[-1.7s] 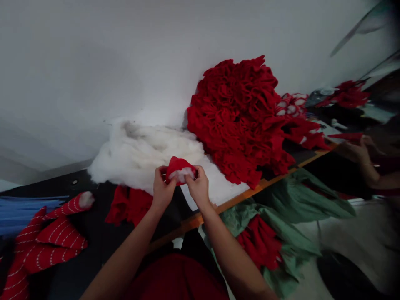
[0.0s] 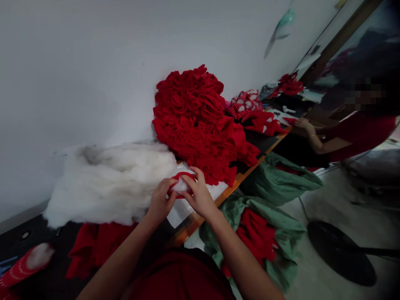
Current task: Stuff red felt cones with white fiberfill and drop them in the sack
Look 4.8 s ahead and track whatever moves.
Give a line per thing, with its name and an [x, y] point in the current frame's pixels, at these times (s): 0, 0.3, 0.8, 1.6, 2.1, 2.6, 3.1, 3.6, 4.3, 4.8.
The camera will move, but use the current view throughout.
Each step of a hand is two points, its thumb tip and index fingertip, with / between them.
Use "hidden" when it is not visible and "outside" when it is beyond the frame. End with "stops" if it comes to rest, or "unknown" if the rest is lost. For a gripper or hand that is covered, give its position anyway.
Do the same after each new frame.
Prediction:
red felt cone: [182, 183] [175, 183] [177, 179] [180, 178] [178, 178] [177, 177] [163, 178] [168, 174] [175, 176] [174, 181]
left hand: [173, 191]/[177, 183] [167, 189]/[173, 185] [173, 186]/[171, 176] [172, 179]/[169, 171] [170, 176]/[167, 169] [168, 185]/[169, 174] [158, 168]/[163, 169] [163, 173]/[168, 174] [167, 179]/[162, 171] [167, 188]/[167, 181]
right hand: [184, 191]/[179, 177] [182, 189]/[172, 187] [182, 187]/[177, 177] [186, 178]/[186, 172] [184, 180]/[184, 172] [184, 180]/[181, 172] [180, 183]/[177, 178] [174, 187]/[166, 181] [179, 181]/[180, 168] [182, 178]/[181, 173]

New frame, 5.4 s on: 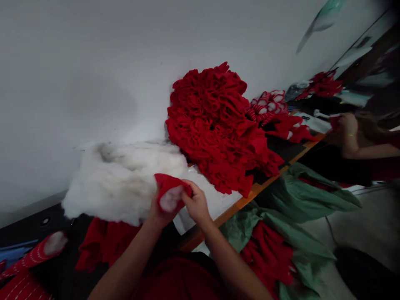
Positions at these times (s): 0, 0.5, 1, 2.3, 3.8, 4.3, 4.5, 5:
red felt cone: [171, 193] [140, 186] [153, 179] [177, 174] [176, 185] [176, 188] [172, 187] [174, 185]
left hand: [163, 180]/[175, 180] [132, 178]/[133, 176] [147, 171]/[153, 170] [176, 181]/[173, 170] [172, 177]/[169, 177] [176, 201]/[169, 174] [177, 197]/[168, 174] [181, 199]/[170, 176]
right hand: [182, 190]/[179, 181] [164, 176]/[161, 166] [159, 172]/[156, 173] [187, 177]/[179, 170] [181, 181]/[178, 177] [182, 180]/[181, 178] [184, 181]/[181, 174] [179, 197]/[174, 187]

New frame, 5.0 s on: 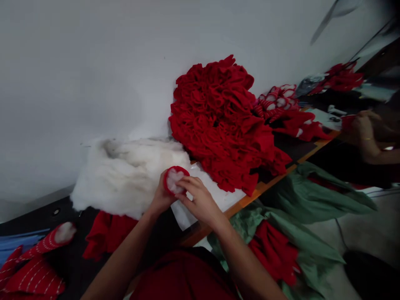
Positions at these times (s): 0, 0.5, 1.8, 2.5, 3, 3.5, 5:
red felt cone: [176, 182] [178, 187] [208, 236] [289, 269] hidden hidden hidden
left hand: [183, 196]/[172, 172] [187, 199]/[178, 174] [201, 265]/[210, 234] [294, 291]/[277, 247] [280, 285]/[261, 267] [250, 280]/[241, 269] [142, 201]/[147, 206]
right hand: [180, 193]/[175, 184] [188, 187]/[182, 180] [229, 244]/[222, 237] [318, 280]/[306, 271] unknown

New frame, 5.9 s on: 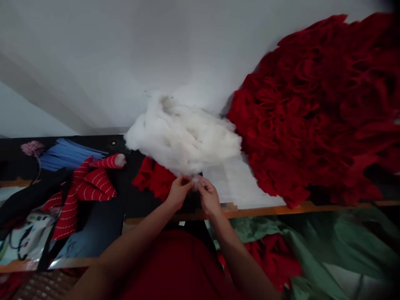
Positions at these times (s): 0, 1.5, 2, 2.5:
red felt cone: hidden [182, 171] [191, 176] [198, 179]
left hand: [196, 183]/[192, 180] [179, 157]/[183, 158] [187, 160]/[196, 159] [192, 156]/[194, 154]
right hand: [197, 181]/[196, 176] [182, 174]/[180, 162] [183, 181]/[185, 164] [187, 183]/[190, 164]

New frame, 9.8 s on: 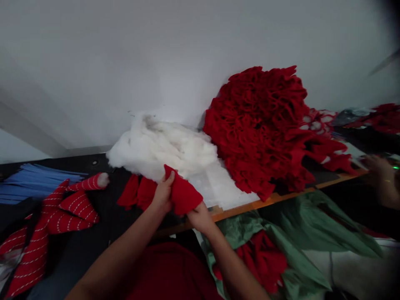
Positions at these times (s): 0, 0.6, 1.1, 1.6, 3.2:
red felt cone: [182, 193] [151, 221] [183, 188] [178, 169] [191, 188]
left hand: [176, 170]/[176, 172] [151, 196]/[150, 194] [182, 168]/[185, 169] [179, 157]/[182, 158] [194, 182]/[189, 172]
right hand: [183, 201]/[172, 200] [160, 179]/[167, 168] [184, 172]/[183, 173] [216, 172]/[214, 172] unknown

